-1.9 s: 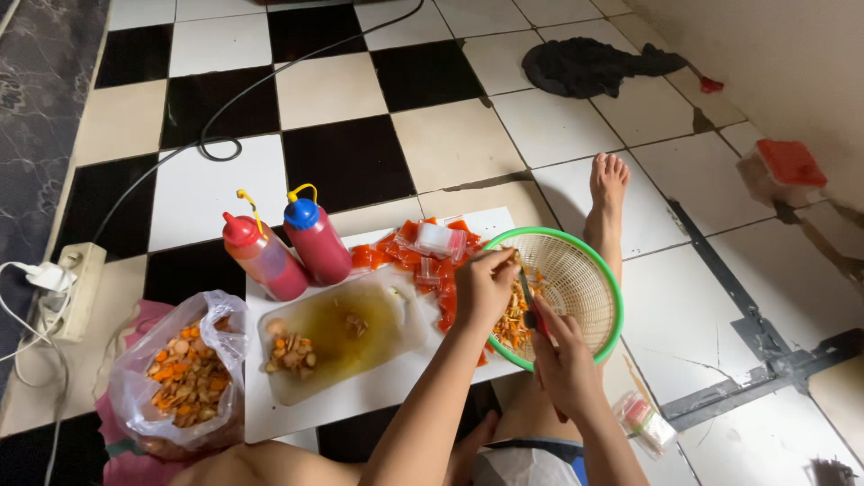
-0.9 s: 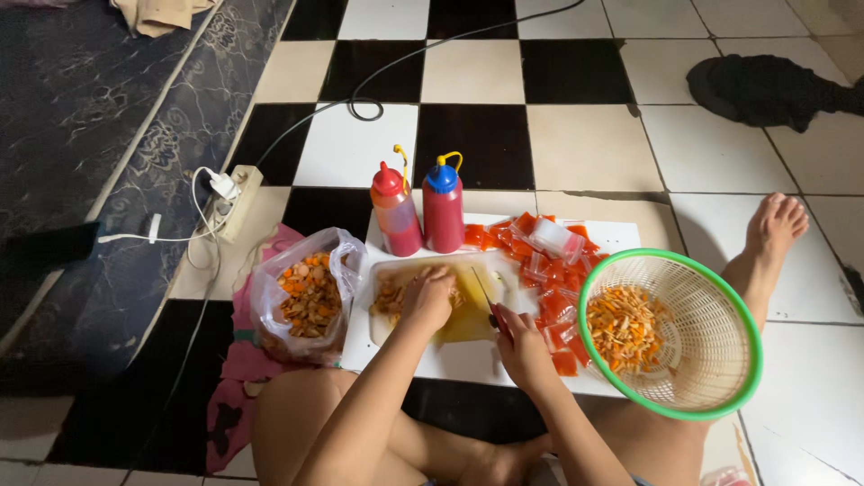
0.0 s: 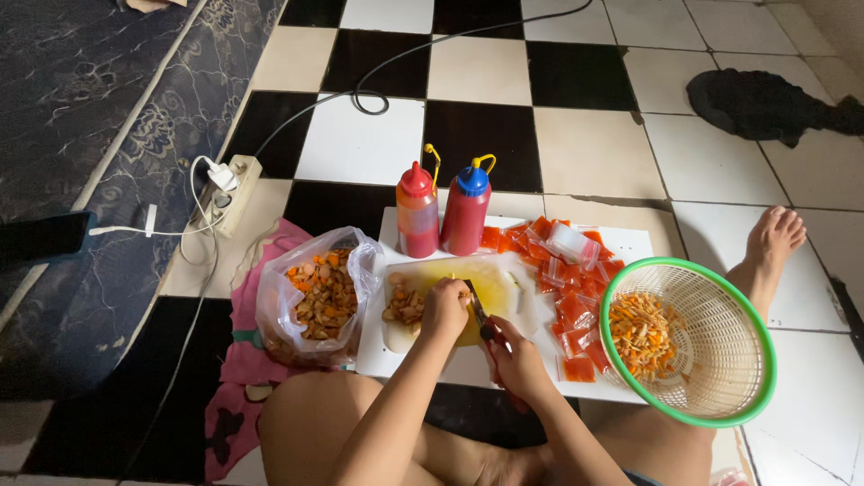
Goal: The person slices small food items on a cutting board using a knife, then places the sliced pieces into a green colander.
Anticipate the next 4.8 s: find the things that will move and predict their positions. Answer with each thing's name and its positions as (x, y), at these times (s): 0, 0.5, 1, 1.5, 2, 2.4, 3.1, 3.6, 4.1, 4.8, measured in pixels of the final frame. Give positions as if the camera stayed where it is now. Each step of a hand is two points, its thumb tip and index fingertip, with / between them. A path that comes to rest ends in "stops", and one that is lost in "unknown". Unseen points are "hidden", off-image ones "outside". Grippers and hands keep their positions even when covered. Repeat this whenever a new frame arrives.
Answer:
knife with red and black handle: (485, 325) (593, 317) (700, 337) (557, 326) (482, 334) (473, 334) (489, 323) (486, 329) (488, 326) (474, 310)
small bunch of sliced food strips: (467, 297) (575, 275) (669, 305) hidden hidden hidden hidden hidden hidden hidden
left hand: (464, 296)/(467, 296) (564, 276)/(571, 268) (648, 318)/(663, 302) (498, 284)/(504, 272) (434, 294)/(439, 283) (427, 310)/(422, 305) (462, 304)/(457, 293) (452, 300)/(451, 296) (461, 302)/(460, 294) (450, 295)/(455, 298)
right hand: (497, 346)/(489, 320) (602, 346)/(597, 310) (706, 370)/(706, 331) (573, 357)/(569, 317) (503, 359)/(493, 326) (494, 357)/(485, 327) (502, 350)/(499, 315) (500, 353)/(494, 319) (498, 348)/(492, 319) (478, 342)/(477, 310)

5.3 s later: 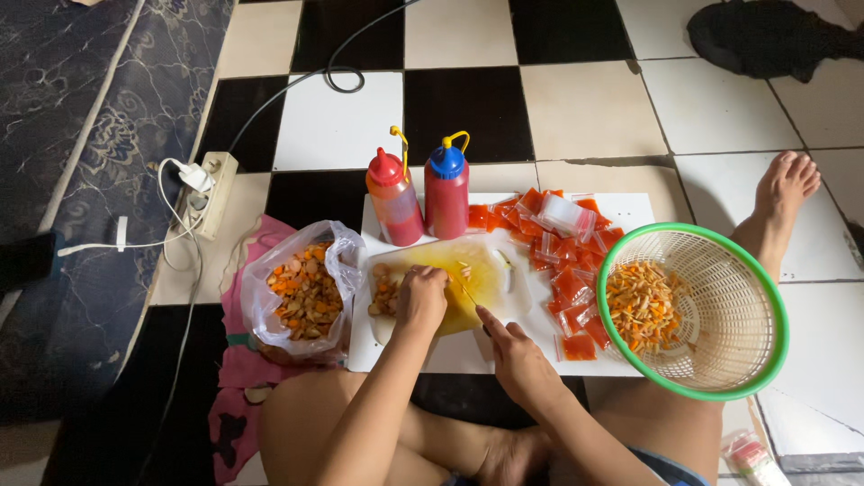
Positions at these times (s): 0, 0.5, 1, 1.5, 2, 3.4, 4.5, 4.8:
knife with red and black handle: (477, 308) (470, 312) (462, 304) (468, 310) (471, 319) (463, 311) (488, 321) (495, 320)
bunch of orange and tan food slices: (466, 271) (466, 271) (466, 271) (466, 271) (466, 271) (466, 271) (466, 271) (482, 287)
left hand: (437, 285)/(446, 281) (438, 284)/(444, 285) (434, 289)/(444, 282) (431, 290)/(440, 283) (432, 288)/(442, 285) (432, 299)/(421, 273) (455, 302)/(462, 295) (455, 305)/(461, 301)
right hand: (493, 344)/(480, 310) (481, 344)/(479, 311) (468, 333)/(464, 298) (486, 343)/(473, 306) (484, 349)/(477, 314) (483, 339)/(467, 307) (504, 356)/(494, 320) (508, 353)/(496, 317)

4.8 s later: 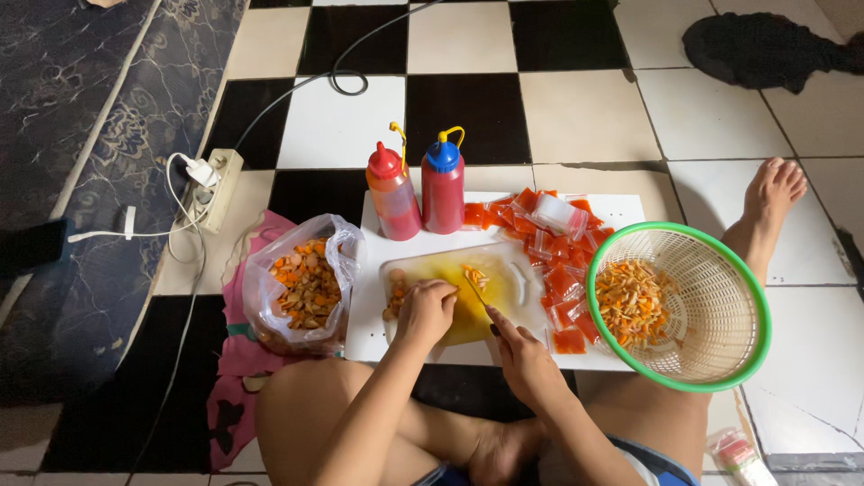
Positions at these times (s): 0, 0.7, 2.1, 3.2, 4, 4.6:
knife with red and black handle: (487, 309) (478, 322) (470, 312) (475, 320) (472, 321) (463, 315)
right hand: (500, 341)/(488, 306) (497, 355)/(484, 324) (481, 343)/(473, 306) (498, 359)/(481, 320) (492, 356)/(478, 319) (480, 346)/(467, 315)

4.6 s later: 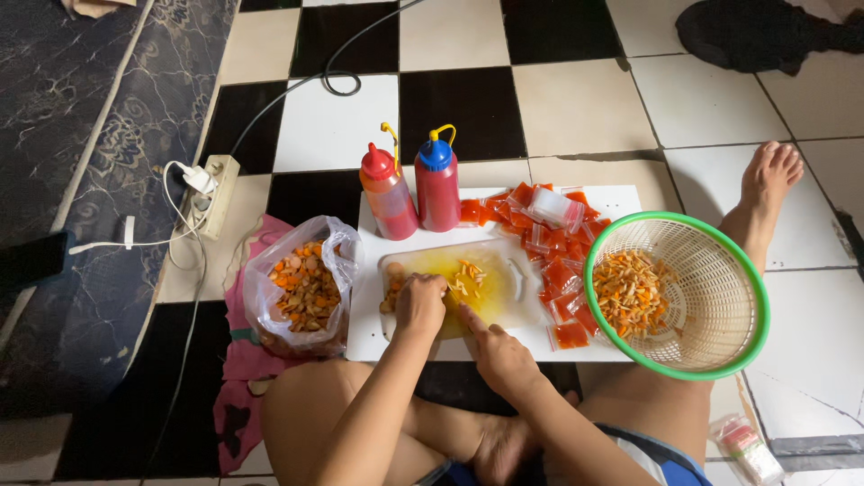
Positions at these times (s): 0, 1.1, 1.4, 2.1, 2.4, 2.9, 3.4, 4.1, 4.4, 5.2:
knife with red and black handle: (463, 309) (476, 314) (458, 308) (460, 304) (462, 312) (459, 307) (480, 319) (466, 316) (478, 303) (473, 305)
left hand: (440, 287)/(443, 293) (434, 292)/(438, 290) (436, 289)/(436, 292) (435, 287)/(437, 290) (436, 288)/(438, 289) (431, 294)/(437, 290) (430, 293)/(439, 288) (428, 300)/(425, 297) (424, 295)/(423, 294) (426, 310)/(432, 301)
right hand: (481, 339)/(468, 309) (496, 349)/(477, 314) (480, 341)/(463, 310) (479, 335)/(463, 306) (484, 344)/(468, 312) (471, 339)/(462, 303) (502, 352)/(483, 315) (487, 341)/(471, 309) (495, 335)/(482, 301) (489, 340)/(477, 305)

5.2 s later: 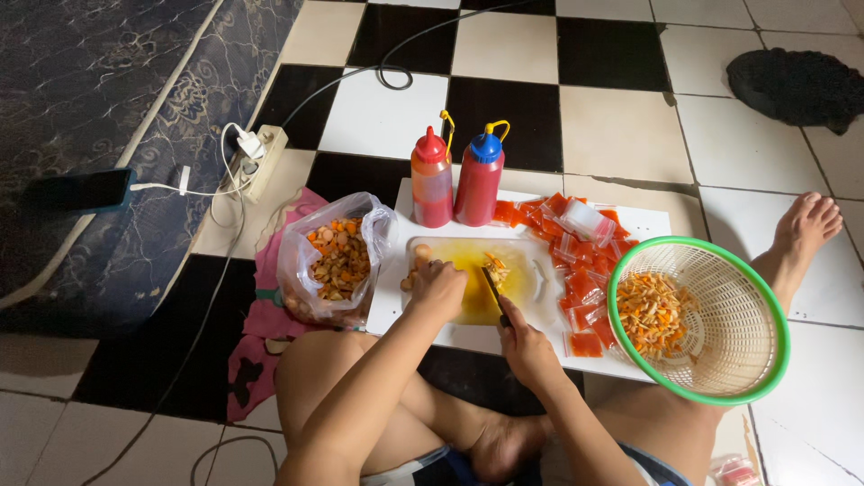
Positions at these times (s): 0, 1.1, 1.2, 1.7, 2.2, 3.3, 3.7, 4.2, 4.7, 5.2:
knife with red and black handle: (497, 297) (499, 295) (503, 287) (491, 287) (497, 303) (485, 288) (496, 303) (485, 281) (498, 298) (487, 287)
left hand: (450, 295)/(457, 288) (474, 277)/(476, 272) (471, 275)/(472, 272) (466, 270)/(471, 272) stops
right hand: (507, 332)/(501, 298) (510, 327)/(502, 294) (508, 324)/(500, 291) (500, 318)/(494, 287) (510, 337)/(502, 302) (494, 312)/(485, 284) (511, 338)/(500, 306) (494, 309)/(485, 281) (510, 330)/(501, 298) (495, 320)/(486, 291)

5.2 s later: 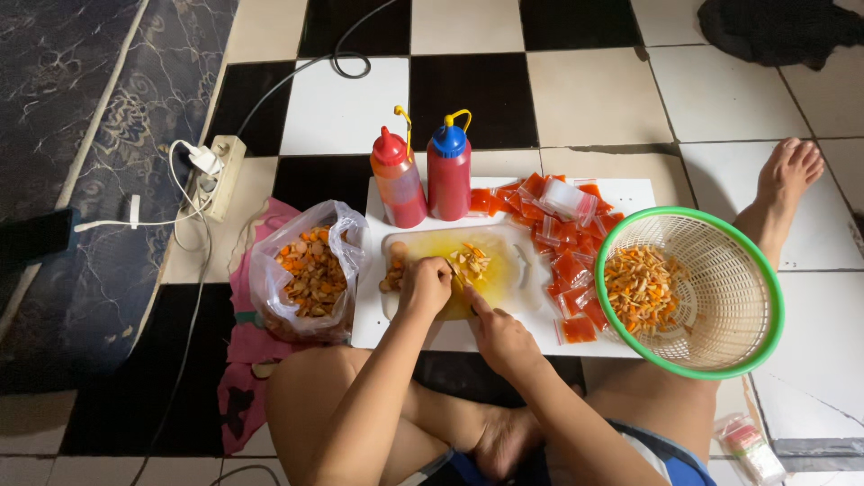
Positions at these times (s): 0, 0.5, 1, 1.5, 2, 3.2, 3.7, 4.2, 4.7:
knife with red and black handle: (468, 288) (469, 294) (483, 301) (467, 296) (482, 289) (484, 322) (512, 291) (506, 300) (497, 298)
left hand: (445, 272)/(450, 274) (442, 275)/(450, 280) (442, 276)/(449, 278) (441, 277)/(449, 277) (434, 274)/(436, 270) (449, 300)/(447, 285) (489, 277)/(482, 255) (478, 289)/(476, 269) (467, 268)/(475, 256)
right hand: (481, 321)/(469, 290) (482, 321)/(468, 292) (500, 331)/(484, 301) (480, 321)/(467, 294) (501, 330)/(485, 297) (506, 358)/(490, 320) (522, 322)/(518, 284) (519, 333)/(511, 297) (513, 329)/(503, 290)

